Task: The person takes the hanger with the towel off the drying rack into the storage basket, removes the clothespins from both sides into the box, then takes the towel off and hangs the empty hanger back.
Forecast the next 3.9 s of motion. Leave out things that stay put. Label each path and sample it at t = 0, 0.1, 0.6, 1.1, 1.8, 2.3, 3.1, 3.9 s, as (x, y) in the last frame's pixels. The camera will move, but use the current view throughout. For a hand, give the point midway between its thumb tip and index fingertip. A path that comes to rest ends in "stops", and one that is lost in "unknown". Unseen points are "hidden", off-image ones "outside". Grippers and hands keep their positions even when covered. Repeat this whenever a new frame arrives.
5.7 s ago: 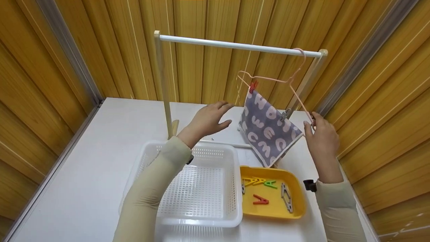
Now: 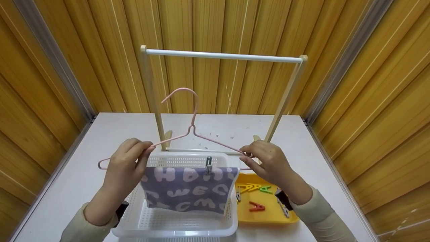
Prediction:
pink wire hanger: (192, 134) (193, 137) (191, 151) (187, 154) (189, 158) (190, 160) stops
purple letter-print towel: (189, 190) (189, 193) (186, 204) (185, 207) stops
red clothespin: hidden hidden hidden (143, 195) (147, 193) (150, 192) stops
gray clothespin: (209, 165) (209, 170) (207, 182) (204, 186) (203, 190) stops
left hand: (156, 151) (157, 155) (158, 168) (160, 173) (164, 176) (168, 176) stops
right hand: (244, 158) (243, 162) (237, 173) (231, 174) (231, 172) (228, 165) (206, 167) (205, 171)

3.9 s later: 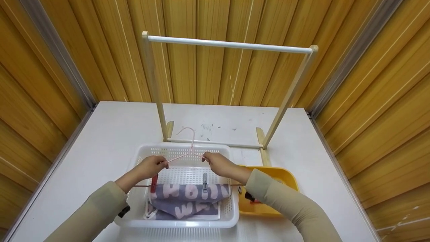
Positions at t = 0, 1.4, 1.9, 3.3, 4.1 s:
right hand: (207, 163) (207, 164) (207, 161) (242, 173) (250, 184)

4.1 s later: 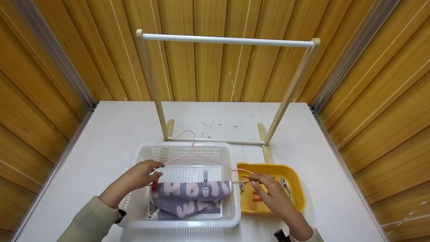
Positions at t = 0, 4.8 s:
purple letter-print towel: (189, 199) (195, 206)

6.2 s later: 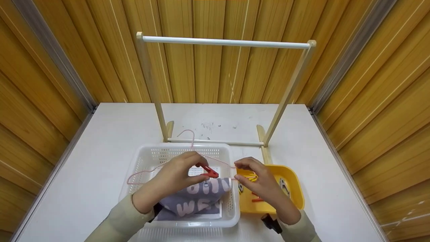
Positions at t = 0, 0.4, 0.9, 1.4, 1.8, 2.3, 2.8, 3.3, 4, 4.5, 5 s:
red clothespin: (210, 172) (220, 179) (223, 182) (224, 181) (225, 181) (238, 173) (253, 169) (266, 170) (263, 179) (258, 184) (257, 186)
left hand: (211, 175) (221, 181) (225, 185) (228, 185) (228, 186) (217, 181) (207, 181) (199, 179) (200, 178) (199, 178) (201, 172)
right hand: (239, 173) (232, 176) (226, 181) (225, 183) (226, 183) (239, 177) (255, 173) (268, 174) (266, 184) (262, 187) (261, 190)

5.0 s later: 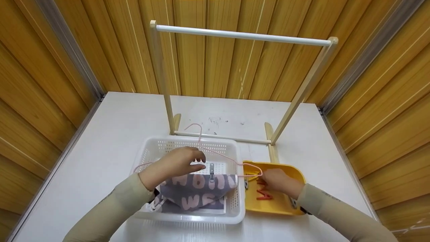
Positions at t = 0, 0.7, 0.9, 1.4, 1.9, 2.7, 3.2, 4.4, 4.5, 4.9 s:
left hand: (208, 168) (210, 162) (211, 161) (216, 163) (216, 168) (216, 170) (216, 171) (217, 172) stops
right hand: (267, 189) (265, 181) (267, 177) (265, 169) (270, 165) (269, 164) (267, 166) stops

